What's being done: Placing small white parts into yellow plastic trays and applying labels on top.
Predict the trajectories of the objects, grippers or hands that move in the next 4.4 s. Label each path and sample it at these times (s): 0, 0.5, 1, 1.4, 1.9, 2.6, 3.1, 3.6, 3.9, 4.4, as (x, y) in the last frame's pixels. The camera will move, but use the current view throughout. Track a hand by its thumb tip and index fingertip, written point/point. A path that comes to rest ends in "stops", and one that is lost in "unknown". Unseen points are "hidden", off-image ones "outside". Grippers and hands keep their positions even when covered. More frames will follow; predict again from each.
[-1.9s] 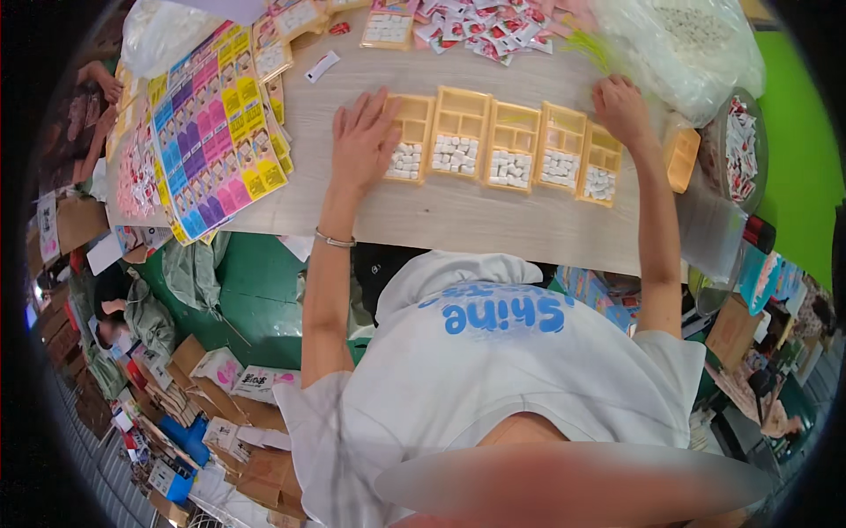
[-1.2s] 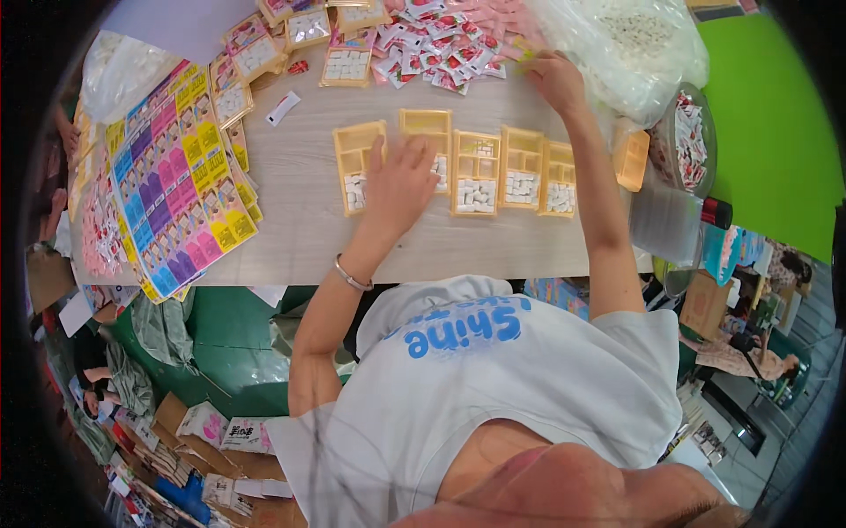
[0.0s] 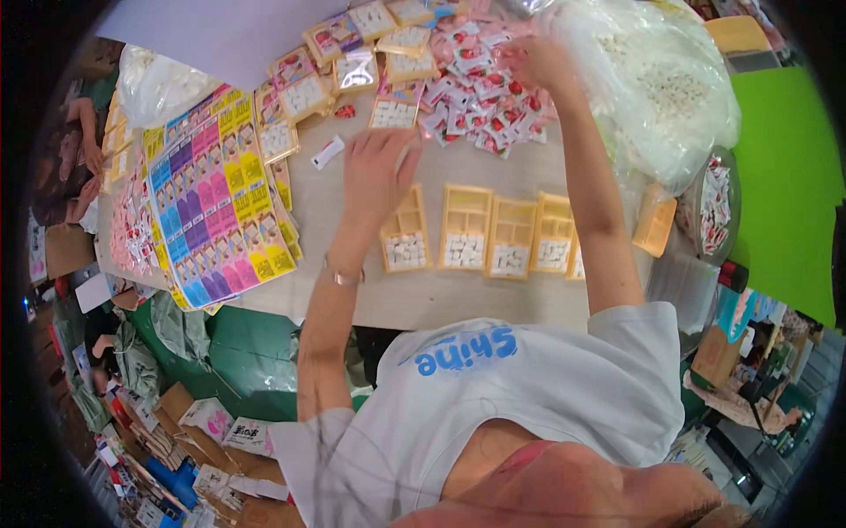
small pink packet: hidden hidden (507, 179) (470, 203) stops
left hand: (419, 151)/(418, 129) (436, 53)/(434, 42) (432, 52)/(419, 51) (389, 196)/(383, 193) (421, 234)/(406, 194) (523, 91)/(520, 84) (511, 207)/(500, 202) (516, 214)/(514, 201) (524, 250)/(526, 200) (509, 134)/(511, 115)
right hand: (522, 53)/(519, 44) (546, 67)/(545, 57) (502, 172)/(503, 164) (502, 159)/(506, 144) (542, 71)/(537, 58) (560, 214)/(560, 208) (554, 101)/(562, 100) (595, 211)/(596, 207) (591, 224)/(592, 216) (525, 120)/(518, 109)

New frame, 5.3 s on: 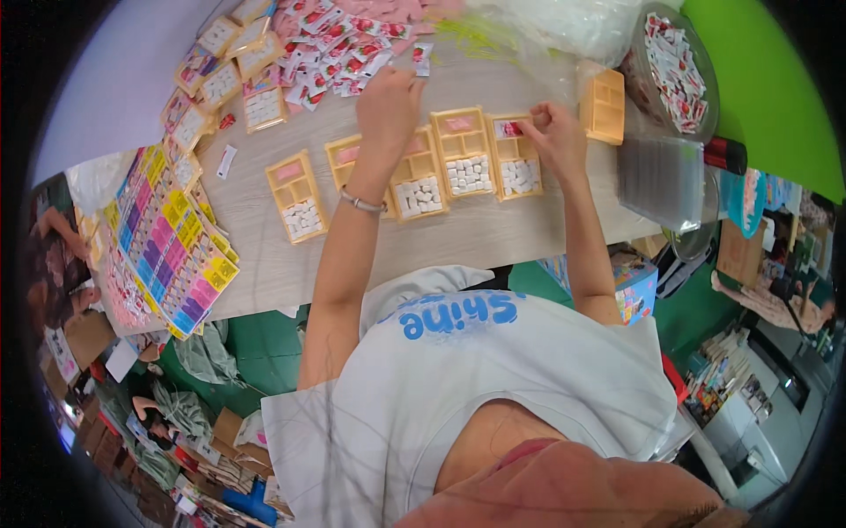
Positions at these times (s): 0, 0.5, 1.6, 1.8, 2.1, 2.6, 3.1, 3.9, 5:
yellow plastic tray: (346, 169) (346, 169) (346, 169) (346, 169) (346, 169) (346, 169) (346, 169) (372, 170) (357, 180)
strawberry print sachet: hidden (436, 71) (457, 124) stops
strawberry print sachet: hidden hidden hidden (402, 27) (427, 48) (413, 143) (404, 146) stops
strawberry print sachet: hidden hidden hidden hidden hidden hidden (378, 194) (364, 146) (352, 152)
strawberry print sachet: hidden hidden hidden hidden hidden hidden hidden (378, 75) (294, 172)
left hand: (431, 81)/(417, 72) (428, 80)/(425, 72) (402, 93)/(385, 83) (383, 64)/(369, 60) (381, 54)/(372, 49) (370, 67)/(370, 58) (366, 217)/(372, 212) (397, 186)/(357, 143) (302, 190)/(271, 170)
right hand: (524, 120)/(533, 114) (461, 60)/(461, 56) (417, 28)/(425, 22) (396, 34)/(408, 27) (434, 48)/(436, 45) (423, 139)/(421, 122) (384, 187)/(385, 189) (381, 74)/(405, 65) (304, 158)/(314, 150)

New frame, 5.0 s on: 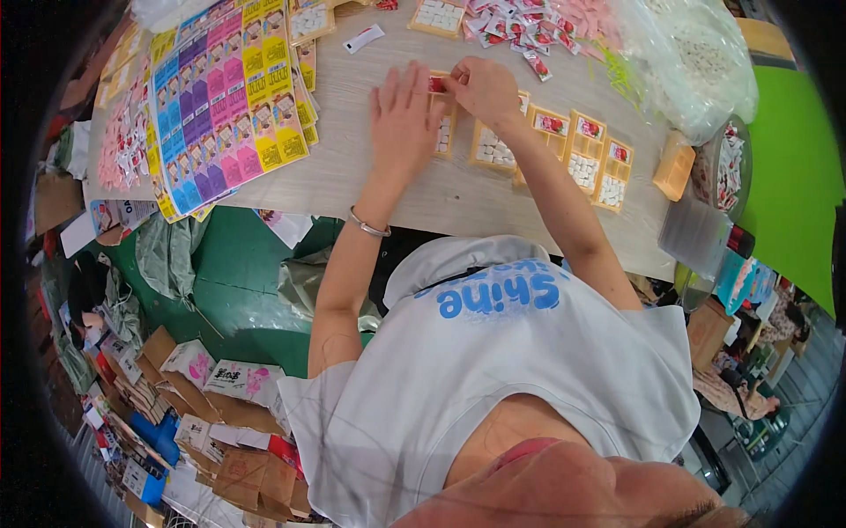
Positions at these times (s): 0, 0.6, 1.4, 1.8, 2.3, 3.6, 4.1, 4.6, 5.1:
yellow plastic tray: (440, 115) (429, 98) (436, 113) stops
yellow plastic tray: (613, 174) (613, 174) (613, 174) (613, 174) (613, 174) (613, 174) (620, 165) (638, 181) (638, 181)
clear plastic lid: hidden hidden (705, 236) (707, 234) (713, 242) (613, 160) (620, 165) (638, 181) (638, 181)
clear plastic lid: hidden hidden hidden hidden hidden hidden (709, 238) (707, 238) (590, 154)
left hand: (438, 104)/(418, 69) (453, 138)/(443, 81) (471, 200)/(456, 158) (534, 184)/(546, 135) (569, 184)/(583, 124) (613, 200)/(631, 172) (630, 218)/(641, 173) (630, 256)/(640, 239) (592, 172)/(576, 136)
right hand: (448, 79)/(456, 79) (690, 211)/(699, 209) (713, 241)/(709, 237) (715, 238)/(710, 237) (713, 242)/(712, 245) (618, 184)/(621, 183) (711, 231)/(711, 227) (710, 228)/(707, 227) (603, 166)/(600, 164)

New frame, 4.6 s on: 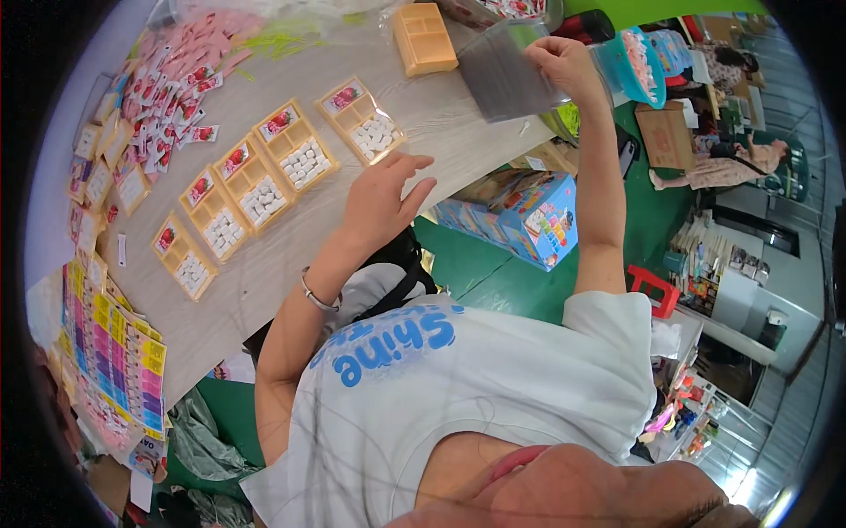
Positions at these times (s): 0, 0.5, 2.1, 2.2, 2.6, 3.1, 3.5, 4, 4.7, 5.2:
clear plastic lid: (535, 66) (295, 147) stops
clear plastic lid: hidden hidden (438, 98) (284, 186) (250, 187) (255, 178) (253, 185) stops
clear plastic lid: hidden hidden hidden hidden hidden hidden hidden (535, 60) (530, 62) (553, 53)
left hand: (433, 185)/(430, 155) (304, 164)/(275, 148) (313, 228)/(277, 177) (292, 216)/(272, 183) (255, 195)/(218, 182) (304, 168)/(264, 147) (262, 192)/(212, 171) (260, 198)/(207, 182) (245, 241)/(225, 213) (263, 240)/(249, 221)
right hand: (527, 52)/(527, 54) (320, 140)/(324, 137) (475, 90)/(462, 91) (334, 148)/(326, 159) (282, 178)/(292, 167) (418, 92)/(419, 74) (553, 62)/(553, 61) (544, 56)/(540, 62) (534, 53)/(534, 57) (571, 43)/(578, 42)

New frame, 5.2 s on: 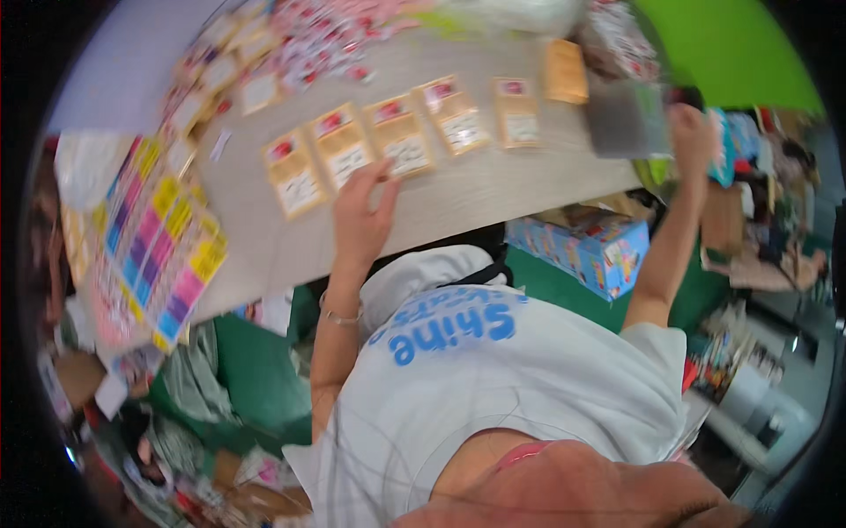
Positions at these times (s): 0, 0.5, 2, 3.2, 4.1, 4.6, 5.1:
clear plastic lid: (661, 116) (347, 157) (347, 145) (342, 136) (348, 155) stops
clear plastic lid: hidden hidden (656, 115) (292, 172) (290, 182) stops
left hand: (397, 182)/(388, 161) (358, 160)/(316, 145) (405, 180)/(405, 161) (333, 176)/(297, 145) (336, 193)/(300, 160) (378, 183)/(339, 136) (424, 147)/(407, 98)
right hand: (675, 112)/(679, 113) (379, 145)/(380, 150) (672, 107)/(664, 103) (339, 143)/(325, 103) (340, 156)/(335, 114) (439, 99)/(440, 60) (488, 100)/(519, 72)

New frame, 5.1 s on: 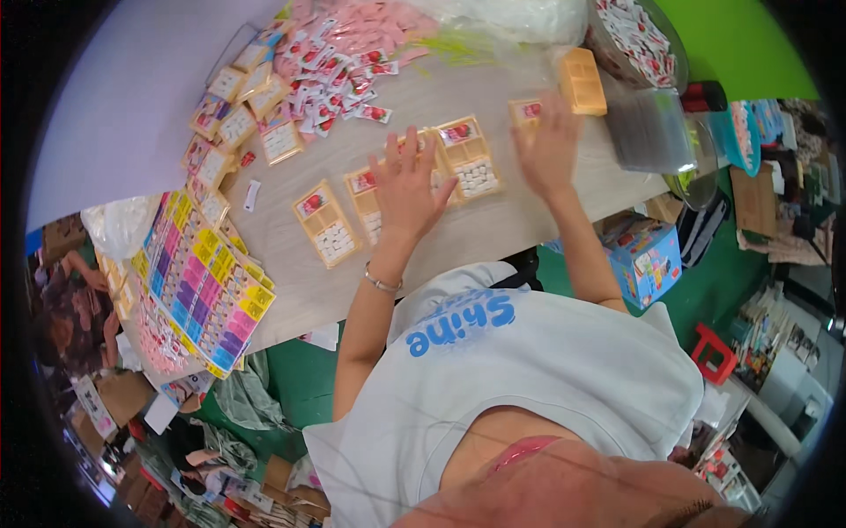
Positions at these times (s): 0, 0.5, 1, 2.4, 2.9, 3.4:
yellow plastic tray: (529, 129) (507, 146) (515, 143) (518, 145) stops
clear plastic lid: (529, 129) (507, 141) (515, 143) (518, 145) stops
left hand: (454, 181)/(431, 135) (489, 176)/(471, 128) (398, 499)/(387, 489) unknown
right hand: (511, 128)/(538, 94) (504, 175)/(510, 131) (569, 146)/(587, 130) (544, 159)/(546, 148) (693, 158)/(699, 155) (675, 155)/(678, 149)

